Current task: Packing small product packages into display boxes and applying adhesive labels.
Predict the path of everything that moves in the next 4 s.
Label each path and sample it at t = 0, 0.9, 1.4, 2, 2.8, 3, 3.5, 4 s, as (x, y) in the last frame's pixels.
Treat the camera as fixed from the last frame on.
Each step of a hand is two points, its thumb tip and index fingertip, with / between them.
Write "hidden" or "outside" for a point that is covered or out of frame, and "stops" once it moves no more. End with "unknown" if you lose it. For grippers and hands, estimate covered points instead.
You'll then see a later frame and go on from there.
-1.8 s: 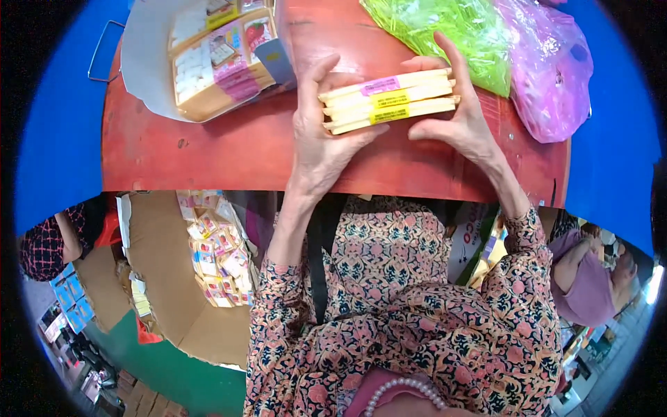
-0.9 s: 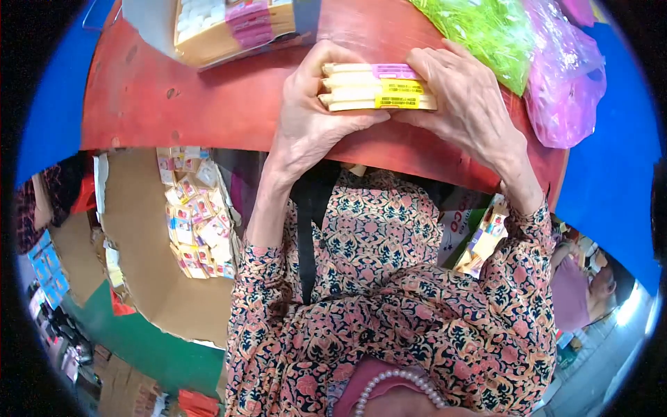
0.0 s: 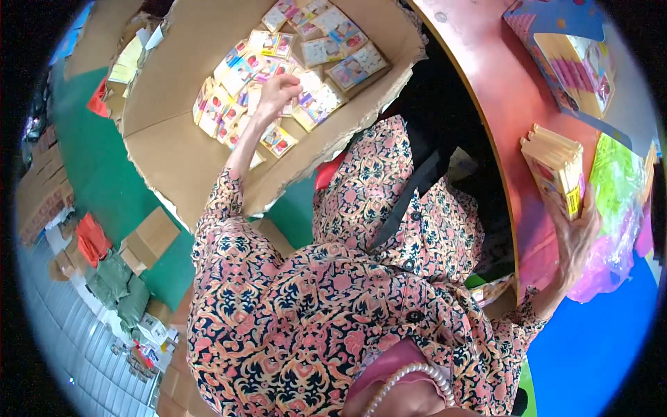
stack of packages with yellow and pink labels: (555, 170) (555, 178) (556, 178) (553, 181) (562, 214) (563, 221) (538, 221) (532, 212)
blue-labelled strawberry packages: (331, 49) (342, 54) (353, 69) (335, 49) (538, 167) (547, 172) (563, 184) (571, 203)
left hand: (301, 86)/(299, 82) (335, 56)/(332, 50) (355, 69)/(347, 63) (318, 57)/(316, 50) (532, 161)/(525, 135) (548, 167)/(542, 143) (559, 191)/(559, 181) (560, 208)/(566, 197)
right hand: (554, 196)/(574, 184) (550, 205)/(580, 188) (550, 205)/(579, 187) (541, 196)/(566, 191) (547, 238)/(556, 211) (548, 240)/(556, 217) (533, 246)/(556, 232) (543, 219)/(565, 219)

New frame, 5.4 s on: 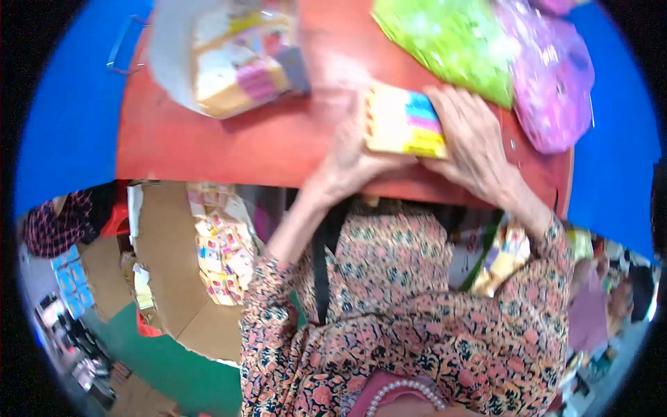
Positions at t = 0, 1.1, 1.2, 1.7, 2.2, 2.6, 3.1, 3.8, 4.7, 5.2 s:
stack of packages with yellow and pink labels: (409, 130) outside outside outside outside outside outside (421, 113) (389, 134) (386, 135)
blue-labelled strawberry packages: (409, 103) hidden hidden hidden (245, 20) (250, 20) outside (430, 77) (385, 103) (378, 105)
left hand: (415, 150)/(391, 96) (238, 50)/(233, 17) (266, 35)/(260, 16) (287, 49)/(277, 41) (292, 44)/(275, 42) (289, 45)/(272, 43) (292, 41)/(275, 32) (337, 171)/(300, 67) (406, 161)/(342, 89) (396, 158)/(329, 90)
right hand: (438, 152)/(434, 92) outside outside outside outside outside outside (467, 157)/(430, 68) (415, 159)/(404, 68) (492, 92)/(416, 69)

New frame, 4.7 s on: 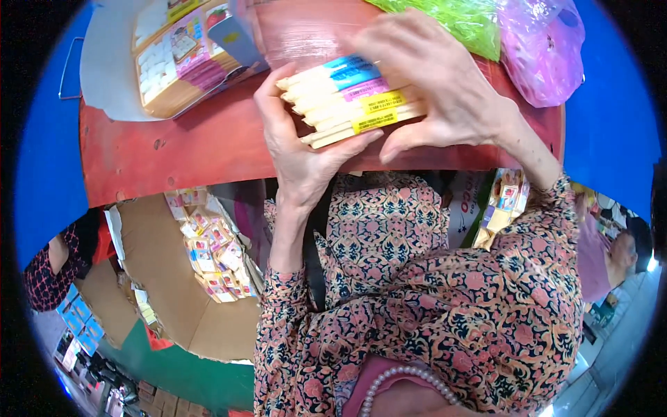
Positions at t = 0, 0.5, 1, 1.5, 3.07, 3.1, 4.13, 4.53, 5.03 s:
stack of packages with yellow and pink labels: (356, 106) (353, 109) (329, 116) (335, 107) hidden hidden hidden hidden (127, 5)
blue-labelled strawberry packages: (346, 72) (338, 75) (319, 82) (330, 74) outside outside hidden hidden hidden
left hand: (381, 133)/(294, 65) (368, 132)/(278, 69) (353, 138)/(272, 79) (355, 139)/(281, 82) (224, 42)/(202, 32) (221, 43)/(201, 31) unknown
right hand: (391, 131)/(364, 28) (475, 46)/(378, 28) (381, 120)/(347, 49) (375, 110)/(356, 64) unknown

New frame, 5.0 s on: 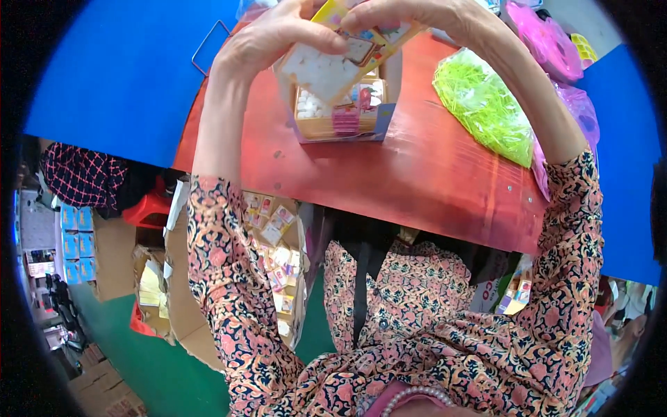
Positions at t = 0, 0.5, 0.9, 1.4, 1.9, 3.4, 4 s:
stack of packages with yellow and pink labels: (342, 47) (338, 30) (319, 43) (325, 48) (326, 42) (331, 43) (335, 46)
left hand: (357, 44)/(370, 7) outside (335, 71)/(304, 44) (337, 59)/(332, 32) (333, 64)/(337, 26) (250, 54)/(281, 41) (251, 58)/(288, 39)
right hand: (347, 27)/(355, 11) outside (311, 22)/(328, 22) (329, 26)/(338, 31) (397, 6)/(398, 13) (396, 19)/(364, 26) (412, 27)/(384, 23)

